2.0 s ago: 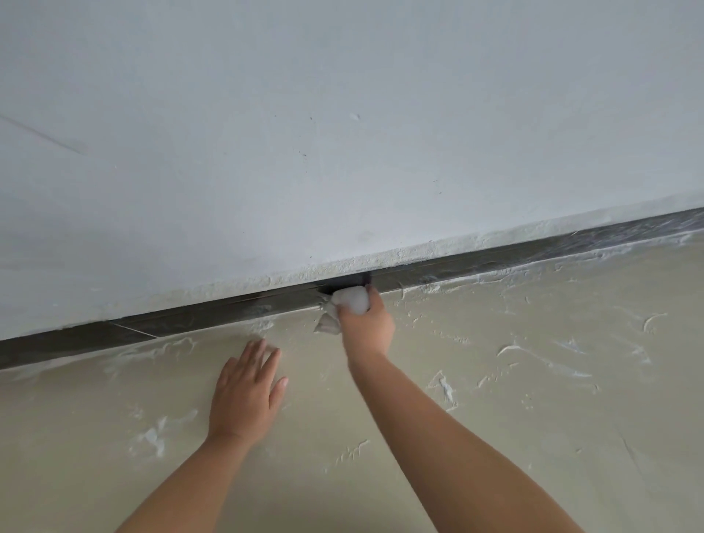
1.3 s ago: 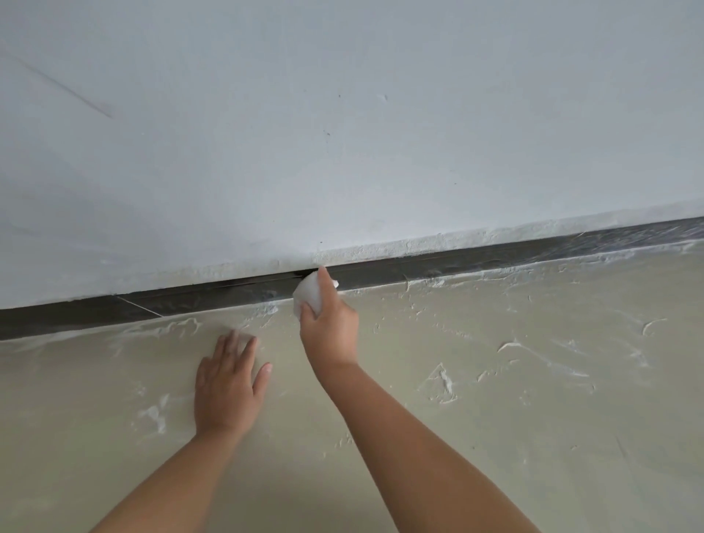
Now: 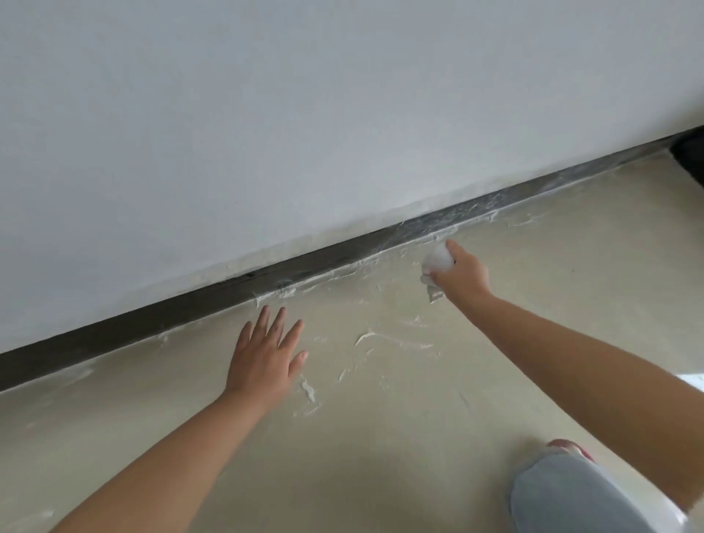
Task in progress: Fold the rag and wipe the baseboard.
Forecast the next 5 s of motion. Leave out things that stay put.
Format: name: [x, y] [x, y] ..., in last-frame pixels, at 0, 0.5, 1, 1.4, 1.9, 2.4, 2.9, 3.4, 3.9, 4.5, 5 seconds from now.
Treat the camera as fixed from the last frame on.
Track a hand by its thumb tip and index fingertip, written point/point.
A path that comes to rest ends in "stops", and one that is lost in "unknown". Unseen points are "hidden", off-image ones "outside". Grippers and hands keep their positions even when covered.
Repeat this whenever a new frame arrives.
white rag: [437, 264] [458, 243] [479, 215] [492, 210] [390, 246] [446, 227] [406, 247] [459, 223] [411, 241] [351, 266] [397, 236]
left hand: [303, 345]/[298, 311] [364, 323]/[348, 298] [377, 272]/[356, 252] [372, 298]/[355, 275] [351, 302]/[333, 280] [347, 311]/[330, 296] [345, 312]/[316, 293] [349, 312]/[315, 287] [328, 312]/[316, 285] [308, 330]/[289, 305] [299, 329]/[285, 302]
right hand: [435, 268]/[446, 236] [457, 247]/[461, 221] [480, 216]/[488, 197] [485, 211]/[505, 195] [388, 253]/[395, 221] [444, 227]/[458, 207] [406, 247]/[418, 228] [453, 224]/[467, 210] [415, 240]/[424, 224] [350, 265]/[358, 249] [394, 240]/[404, 217]

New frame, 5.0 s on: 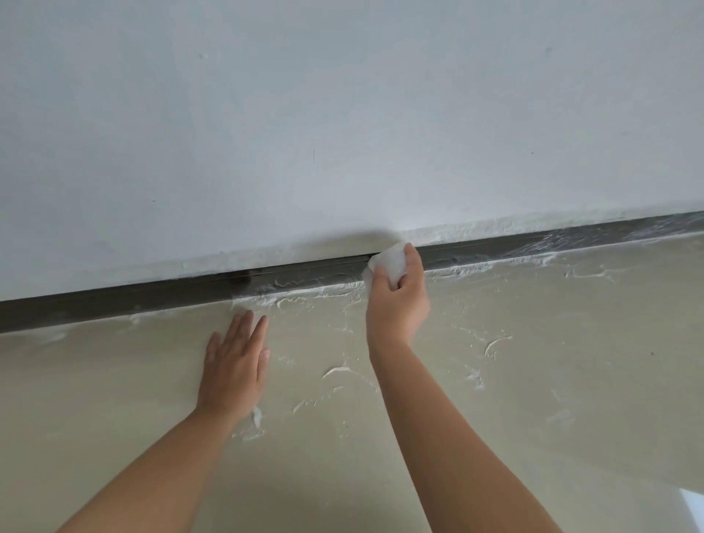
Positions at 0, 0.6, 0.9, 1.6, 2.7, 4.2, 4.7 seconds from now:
white rag: [388, 265] [414, 278] [351, 284] [547, 260] [654, 241] [672, 225] [549, 256]
left hand: [263, 344]/[259, 311] [267, 344]/[262, 313] [273, 351]/[265, 328] [414, 315]/[413, 287] [538, 301]/[515, 274] [499, 338]/[468, 329] [492, 331]/[456, 328]
right hand: [382, 268]/[404, 244] [413, 285]/[424, 255] [351, 288]/[365, 261] [551, 273]/[551, 242] [655, 246]/[659, 222] [660, 228]/[688, 209] [553, 265]/[556, 236]

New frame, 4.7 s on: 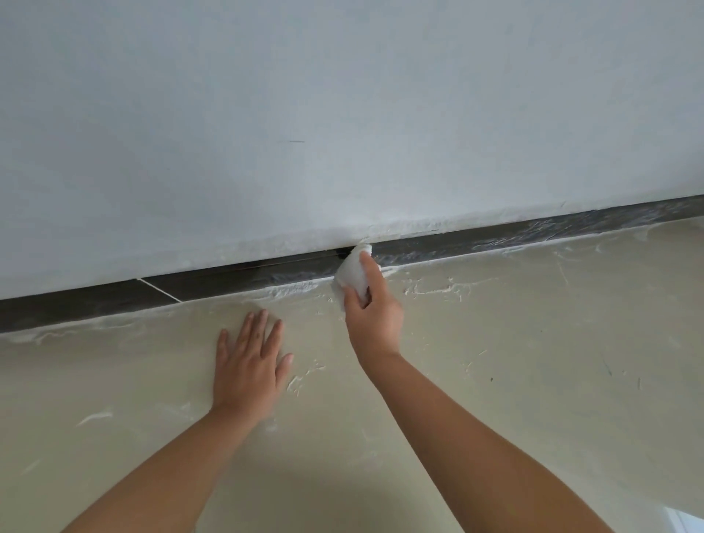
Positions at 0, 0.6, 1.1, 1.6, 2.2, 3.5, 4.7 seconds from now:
white rag: [351, 275] [367, 260] [346, 288] [420, 258] [393, 266] [291, 289] [533, 251]
left hand: [289, 363]/[270, 356] [265, 344]/[247, 367] [262, 354]/[241, 343] [265, 364]/[246, 349] [269, 355]/[244, 377] [261, 360]/[242, 343] [349, 317]/[327, 334]
right hand: [353, 286]/[361, 251] [357, 267]/[378, 238] [350, 307]/[349, 272] [416, 263]/[440, 242] [394, 274]/[411, 247] [290, 299]/[306, 267] [532, 262]/[552, 230]

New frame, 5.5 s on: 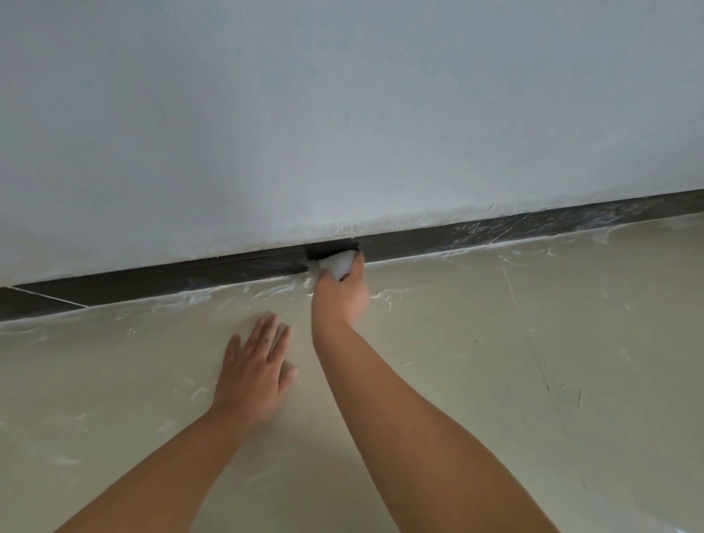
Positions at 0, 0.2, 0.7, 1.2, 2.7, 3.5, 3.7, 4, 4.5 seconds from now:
white rag: [336, 265] [384, 257] [333, 269] [356, 251] [509, 233] [533, 230] [447, 253] [478, 262] [508, 239]
left hand: [295, 360]/[285, 318] [291, 367]/[275, 353] [277, 344]/[259, 357] [244, 346]/[228, 362] [394, 340]/[360, 366] [383, 333]/[367, 302] [386, 331]/[372, 298] [396, 317]/[368, 292] [391, 323]/[383, 287]
right hand: [328, 272]/[358, 250] [381, 264]/[410, 244] [330, 276]/[356, 248] [351, 259]/[383, 229] [508, 238]/[527, 214] [531, 234]/[550, 214] [447, 260]/[453, 229] [481, 275]/[483, 238] [507, 246]/[530, 220]

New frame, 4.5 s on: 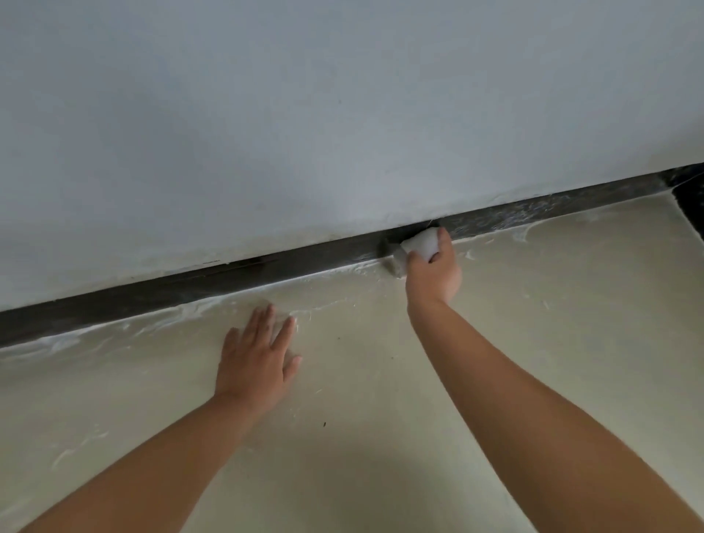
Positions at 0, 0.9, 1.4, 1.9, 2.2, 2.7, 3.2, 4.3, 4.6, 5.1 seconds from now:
white rag: [418, 246] [368, 255] [289, 288] [479, 235] [462, 237] [331, 279] [529, 225] [515, 240] [497, 226] [459, 241]
left hand: [299, 348]/[291, 307] [251, 366]/[229, 329] [255, 361]/[230, 323] [343, 306]/[319, 315] [351, 337]/[331, 364] [287, 367]/[265, 326] [359, 323]/[345, 286] [358, 333]/[346, 293] stops
right hand: [416, 254]/[439, 224] [368, 264]/[390, 233] [310, 307]/[276, 267] [485, 250]/[480, 212] [463, 250]/[474, 214] [346, 291]/[323, 255] [527, 239]/[537, 206] [508, 249]/[529, 221] [487, 229]/[515, 209] [454, 244]/[477, 222]

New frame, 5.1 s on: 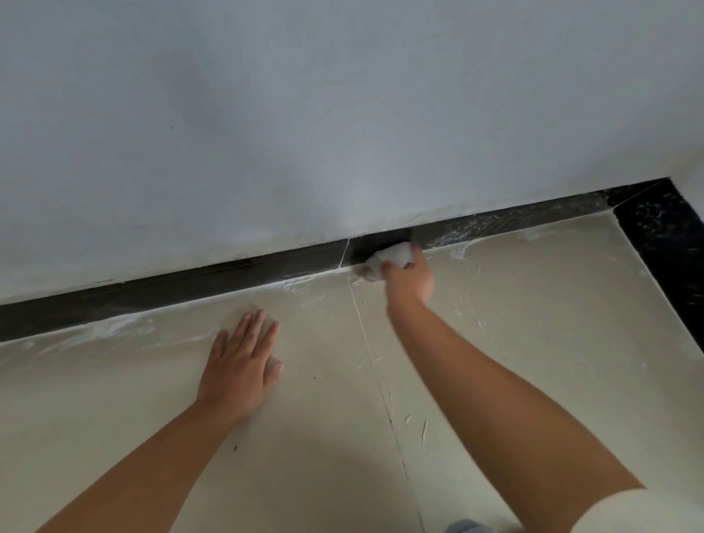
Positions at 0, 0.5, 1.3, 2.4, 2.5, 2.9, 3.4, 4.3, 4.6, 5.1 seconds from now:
white rag: [391, 258] [311, 276] [415, 265] [571, 215] [562, 214] [526, 221] [561, 210] [556, 225] [548, 220] [532, 223]
left hand: [282, 352]/[274, 311] [283, 352]/[274, 311] [275, 332]/[257, 345] [410, 336]/[401, 301] [409, 327]/[397, 292] [412, 318]/[400, 284] [422, 320]/[402, 286] [423, 321]/[381, 287] [416, 313]/[378, 292] [415, 319]/[379, 291]
right hand: [384, 262]/[410, 240] [304, 282]/[328, 255] [409, 281]/[420, 246] [572, 220]/[587, 200] [563, 218]/[578, 199] [530, 237]/[532, 209] [555, 216]/[574, 196] [549, 227]/[568, 216] [538, 212]/[568, 204] [524, 228]/[555, 211]

